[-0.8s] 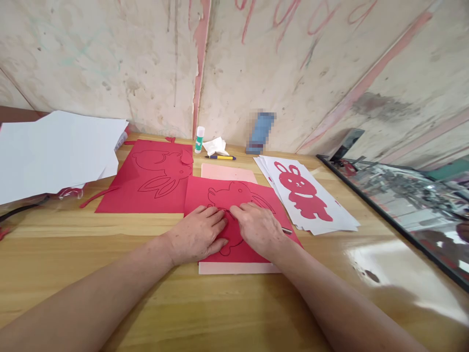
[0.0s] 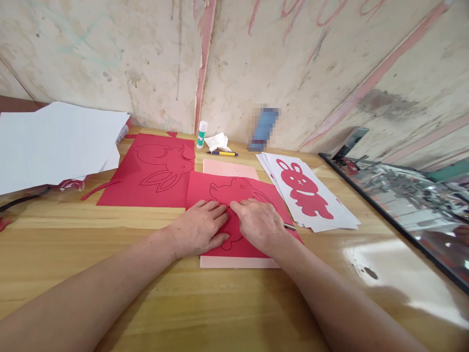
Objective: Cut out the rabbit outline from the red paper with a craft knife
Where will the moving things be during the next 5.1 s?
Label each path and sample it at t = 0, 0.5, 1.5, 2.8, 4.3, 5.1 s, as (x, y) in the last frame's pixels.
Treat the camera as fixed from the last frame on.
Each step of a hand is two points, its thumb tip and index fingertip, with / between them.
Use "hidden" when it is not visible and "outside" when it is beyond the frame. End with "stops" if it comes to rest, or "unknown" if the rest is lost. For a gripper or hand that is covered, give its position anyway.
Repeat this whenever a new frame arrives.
slim silver craft knife: (262, 218) (263, 219) (268, 225) (263, 207) (268, 227) (268, 217)
right hand: (242, 213)/(235, 214) (244, 214)/(235, 214) (248, 218)/(238, 216) (244, 204)/(240, 209) (249, 220)/(239, 218) (249, 208)/(245, 211)

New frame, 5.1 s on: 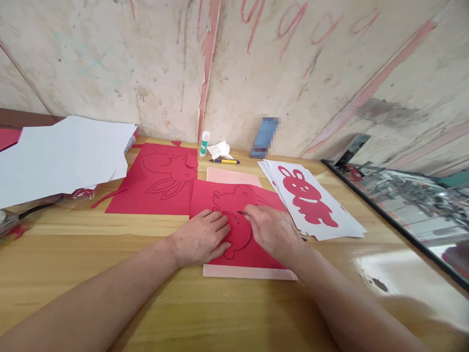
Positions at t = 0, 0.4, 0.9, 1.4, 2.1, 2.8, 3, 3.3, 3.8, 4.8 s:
slim silver craft knife: (271, 225) (260, 209) (254, 208) (253, 208) (252, 206) (253, 207) (252, 207) (252, 207) (252, 207) (257, 211)
right hand: (251, 215)/(248, 219) (248, 210)/(237, 213) (242, 212)/(234, 215) (241, 212)/(232, 215) (239, 212)/(231, 215) (241, 211)/(233, 214) (242, 213)/(232, 215) (238, 213)/(230, 215) (236, 212)/(231, 216) (242, 214)/(235, 216)

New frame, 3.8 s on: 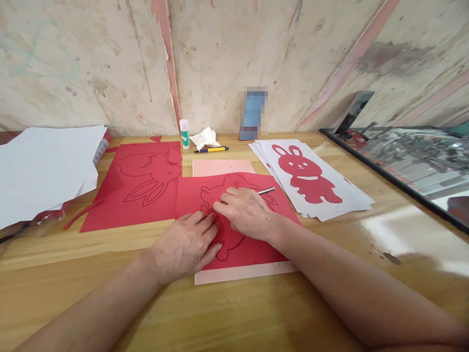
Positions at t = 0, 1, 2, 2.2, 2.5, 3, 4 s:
left hand: (220, 245)/(219, 230) (220, 245)/(217, 230) (222, 245)/(222, 232) (222, 246)/(224, 228) (222, 244)/(225, 218) (219, 241)/(221, 218) (203, 217)/(216, 208)

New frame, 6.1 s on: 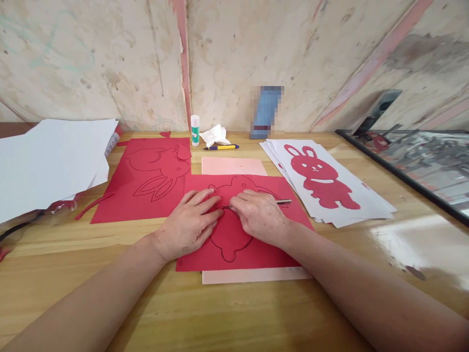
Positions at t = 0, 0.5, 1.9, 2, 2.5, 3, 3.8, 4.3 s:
left hand: (215, 220)/(225, 213) (215, 220)/(229, 218) (216, 220)/(229, 214) (216, 221)/(229, 214) (217, 222)/(229, 214) (217, 221)/(229, 214) (226, 236)/(231, 223) (228, 239)/(231, 224)

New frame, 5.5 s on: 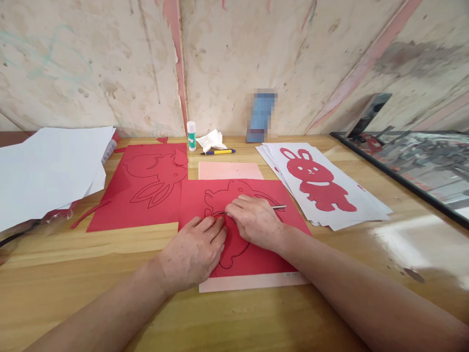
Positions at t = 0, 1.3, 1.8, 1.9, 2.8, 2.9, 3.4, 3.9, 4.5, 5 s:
left hand: (222, 246)/(228, 231) (222, 246)/(227, 230) (223, 246)/(227, 231) (223, 246)/(227, 231) (223, 247)/(228, 231) (222, 247)/(227, 231) (220, 245)/(225, 233) (224, 264)/(223, 238) (227, 259)/(224, 235) (227, 259)/(223, 234)
right hand: (236, 213)/(233, 219) (238, 212)/(234, 218) (239, 213)/(235, 219) (239, 213)/(235, 219) (237, 212)/(233, 218) (237, 213)/(233, 218) (236, 214)/(231, 216) (230, 211)/(228, 213) (232, 213)/(223, 216) (232, 210)/(223, 213)

